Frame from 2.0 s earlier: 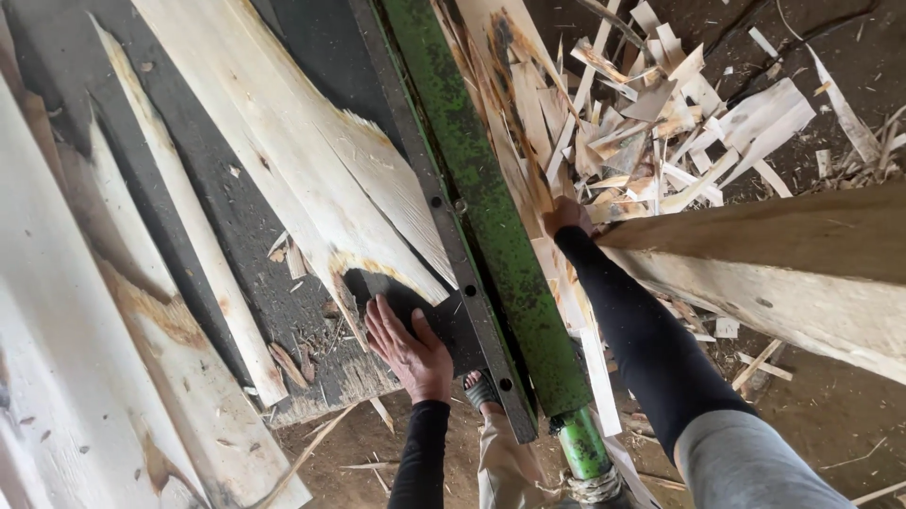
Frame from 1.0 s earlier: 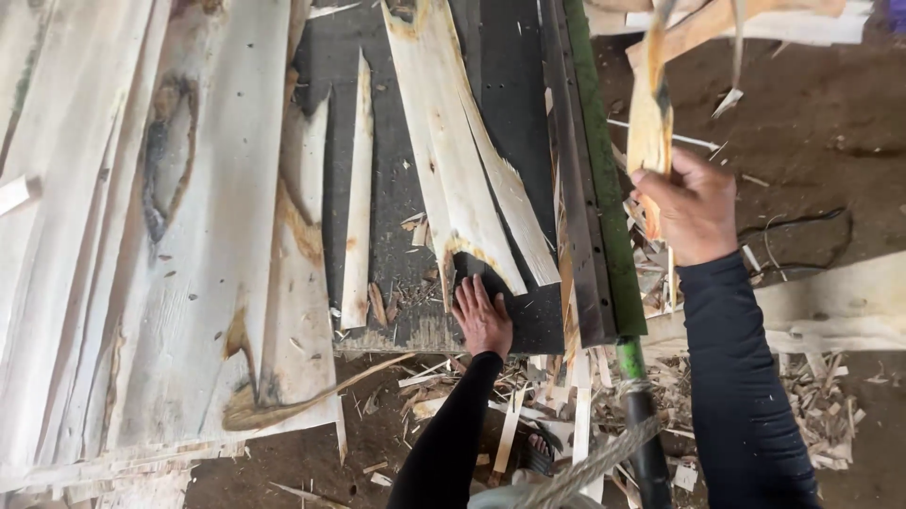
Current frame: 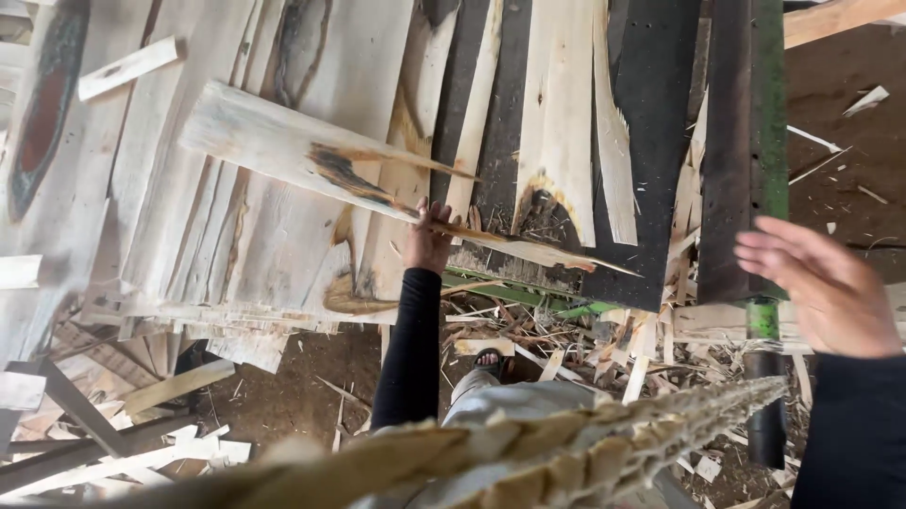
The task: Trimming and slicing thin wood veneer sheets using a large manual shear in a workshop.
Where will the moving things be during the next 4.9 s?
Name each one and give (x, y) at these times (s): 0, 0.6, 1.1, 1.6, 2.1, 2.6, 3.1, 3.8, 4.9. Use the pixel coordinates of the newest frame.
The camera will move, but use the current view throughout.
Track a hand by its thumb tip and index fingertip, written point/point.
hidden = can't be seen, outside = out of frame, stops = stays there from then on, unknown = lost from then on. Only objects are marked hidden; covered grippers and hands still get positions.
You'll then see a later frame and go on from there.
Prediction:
green manual shear blade arm: (747, 156) (747, 156) (747, 156) (742, 198) (740, 192) (709, 209) (746, 202) (728, 192) (728, 199)
short dark-stained veneer piece: (319, 158) (338, 183) (350, 178) (497, 219) (574, 203) (584, 198) (591, 193) (535, 217) (412, 259)
long split veneer sheet: (566, 113) (566, 113) (566, 113) (566, 113) (566, 113) (566, 113) (566, 113) (566, 113) (470, 87)
left hand: (422, 207)/(423, 197) (394, 231)/(397, 221) (429, 214)/(411, 199) (463, 239)/(476, 237) (544, 216)/(542, 218) (563, 212)/(557, 212) (571, 206)/(562, 210) (507, 217)/(512, 221) (366, 251)/(381, 245)
right hand: (768, 267)/(754, 230) (684, 362)/(676, 352) (710, 378)/(696, 364) (733, 390)/(734, 355) (716, 380)/(733, 363) (686, 380)/(704, 366) (760, 362)/(752, 352) (737, 385)/(710, 362) (496, 262)/(509, 233)

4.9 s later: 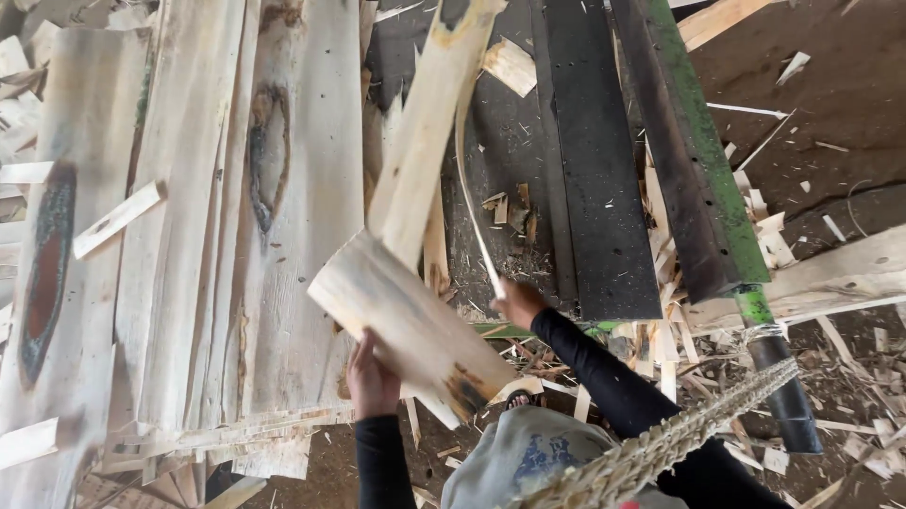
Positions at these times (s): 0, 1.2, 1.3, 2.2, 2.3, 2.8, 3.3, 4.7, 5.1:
short dark-stained veneer piece: (408, 328) (619, 293) (617, 291) (618, 284) (621, 282) (622, 293) (623, 293) (557, 358) (470, 351)
long split veneer sheet: (425, 141) (422, 205) stops
left hand: (360, 333)/(374, 322) (587, 315)/(590, 305) (589, 316)/(593, 305) (599, 342)/(597, 334) (606, 344)/(600, 337) (606, 344)/(604, 333) (609, 347)/(601, 331) (517, 357)/(513, 347) (507, 434)/(505, 411)
right hand: (493, 304)/(499, 271) (665, 370)/(661, 364) (666, 374)/(665, 377) (679, 364)/(676, 351) (679, 362)/(674, 352) (678, 359)/(673, 353) (661, 370)/(656, 341) (632, 398)/(619, 377) (547, 391)/(532, 367)

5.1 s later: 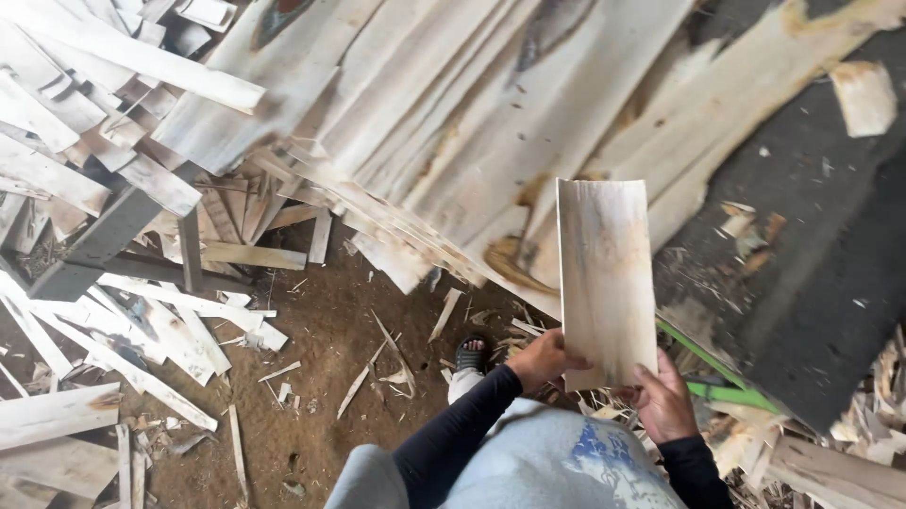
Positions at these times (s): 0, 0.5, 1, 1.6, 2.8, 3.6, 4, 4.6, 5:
short dark-stained veneer piece: (606, 283) outside hidden hidden hidden hidden hidden hidden hidden
long split veneer sheet: (715, 113) (715, 113) (715, 113) (715, 113) (679, 125) (677, 266) (700, 271) (785, 197) (788, 259)
left hand: (584, 360)/(586, 346) (410, 221)/(477, 223) (514, 247)/(522, 231) (549, 268)/(563, 231) (568, 242)/(563, 217) (618, 287)/(600, 279) (612, 295)/(622, 293) (631, 299)/(647, 305) (643, 342)/(641, 338)
right hand: (636, 363)/(636, 338) (425, 45)/(443, 8) (588, 255)/(619, 234) (594, 264)/(636, 252) (638, 268)/(667, 262) (679, 502)/(674, 450) (635, 445)/(646, 426) (632, 406)/(644, 391) (654, 450)/(670, 445)

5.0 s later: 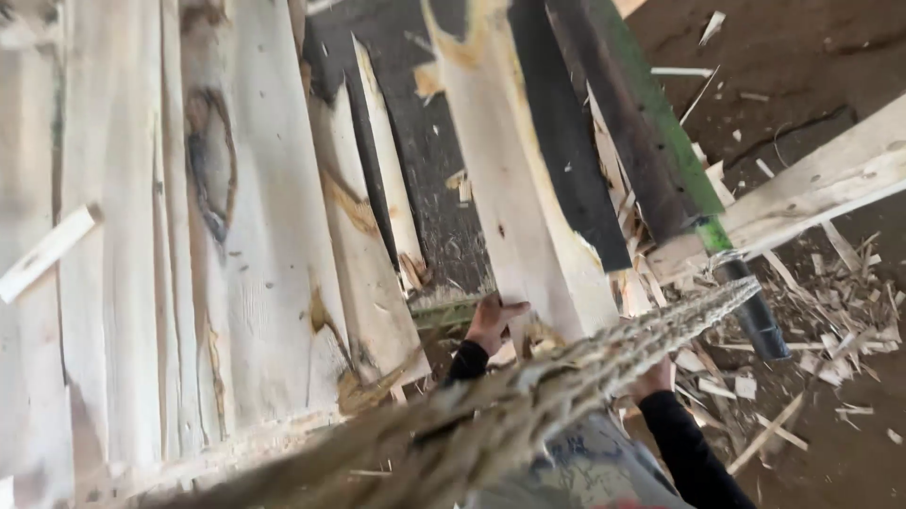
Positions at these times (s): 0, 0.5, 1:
long split veneer sheet: (512, 177) (543, 188) (548, 185)
left hand: (523, 310)/(522, 304) (559, 309)/(561, 303) (559, 319)/(552, 306)
right hand: (621, 352)/(624, 334) (657, 335)/(666, 332) (703, 329)/(702, 324)

